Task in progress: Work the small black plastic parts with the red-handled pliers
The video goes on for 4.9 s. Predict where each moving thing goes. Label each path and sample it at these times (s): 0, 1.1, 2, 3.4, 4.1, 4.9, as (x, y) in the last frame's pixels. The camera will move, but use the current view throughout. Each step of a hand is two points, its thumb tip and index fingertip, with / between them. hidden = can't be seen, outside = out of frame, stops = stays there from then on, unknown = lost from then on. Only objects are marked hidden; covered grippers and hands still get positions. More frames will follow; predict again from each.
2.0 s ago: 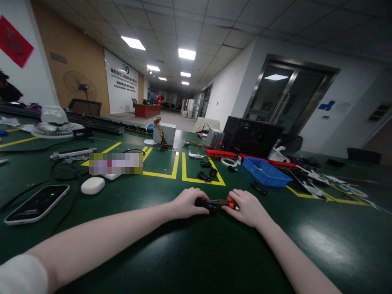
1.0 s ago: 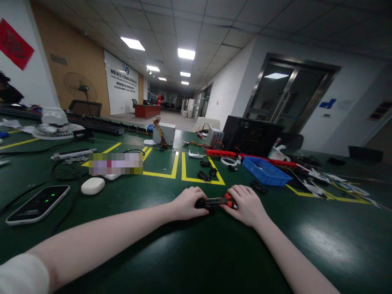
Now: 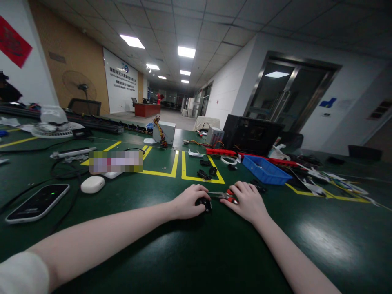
red-handled pliers: (227, 196) (236, 196) (228, 196) (225, 196) stops
small black bundled part: (204, 203) (202, 196) stops
left hand: (203, 206)/(211, 201) (205, 203)/(209, 201) (203, 202)/(205, 200) (204, 197)/(206, 195) stops
right hand: (223, 198)/(230, 191) (244, 202)/(242, 192) (234, 199)/(231, 189) (232, 200)/(229, 188) (229, 198)/(226, 191) (229, 200)/(226, 193)

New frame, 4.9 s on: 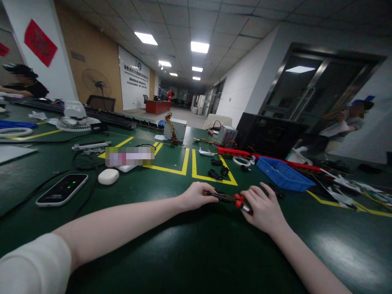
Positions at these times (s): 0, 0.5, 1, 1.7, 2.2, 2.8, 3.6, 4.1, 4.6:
left hand: (218, 200)/(218, 198) (218, 201)/(217, 197) (219, 198)/(218, 194) (218, 197)/(219, 194) (217, 199)/(218, 195) (218, 206)/(219, 189) (221, 212)/(213, 200) stops
right hand: (243, 204)/(240, 196) (241, 203)/(239, 196) (244, 201)/(242, 190) (245, 204)/(243, 190) (244, 207)/(240, 197) (244, 208)/(241, 198) (235, 212)/(237, 202) (240, 208)/(236, 199) (244, 207)/(241, 197)

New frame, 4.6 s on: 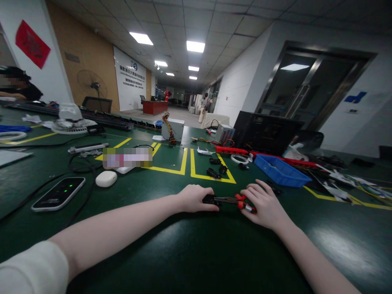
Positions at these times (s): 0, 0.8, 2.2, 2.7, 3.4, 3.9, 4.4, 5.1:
right hand: (243, 205)/(240, 195) (238, 206)/(235, 197) (239, 203)/(236, 193) (238, 203)/(236, 193) (242, 197)/(241, 186) (242, 198)/(242, 187) (240, 203)/(239, 192) (239, 206)/(237, 196)

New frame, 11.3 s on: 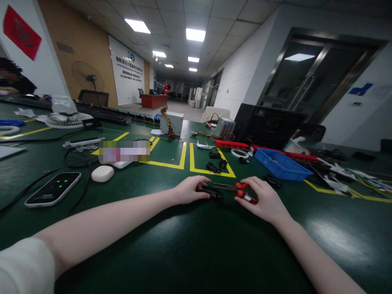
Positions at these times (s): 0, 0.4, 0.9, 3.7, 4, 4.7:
red-handled pliers: (239, 189) (239, 193) (236, 195) (270, 188) (261, 190) (253, 195)
small black bundled part: (211, 192) (209, 189) (209, 188) (255, 179) stops
right hand: (238, 196)/(240, 183) (240, 200)/(241, 184) (237, 200)/(238, 187) (269, 192)/(280, 187) (259, 196)/(267, 188) (251, 200)/(256, 194)

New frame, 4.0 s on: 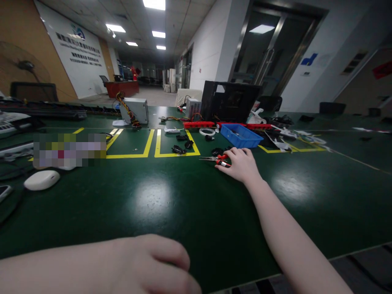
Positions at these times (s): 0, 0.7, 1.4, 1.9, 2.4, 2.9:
red-handled pliers: (219, 159) (212, 165) (211, 164) (211, 163) (196, 163) (181, 160)
small black bundled part: (189, 145) (189, 145) (192, 144) (185, 167) (152, 190) (146, 194)
left hand: outside (205, 251)/(205, 250) (191, 146)/(194, 143) (184, 170)/(191, 167) (146, 197)/(161, 178) (147, 205)/(154, 193)
right hand: (216, 165)/(224, 157) (210, 170)/(216, 164) (210, 168)/(215, 161) (210, 167)/(215, 161) (194, 167)/(197, 164) (175, 165)/(180, 161)

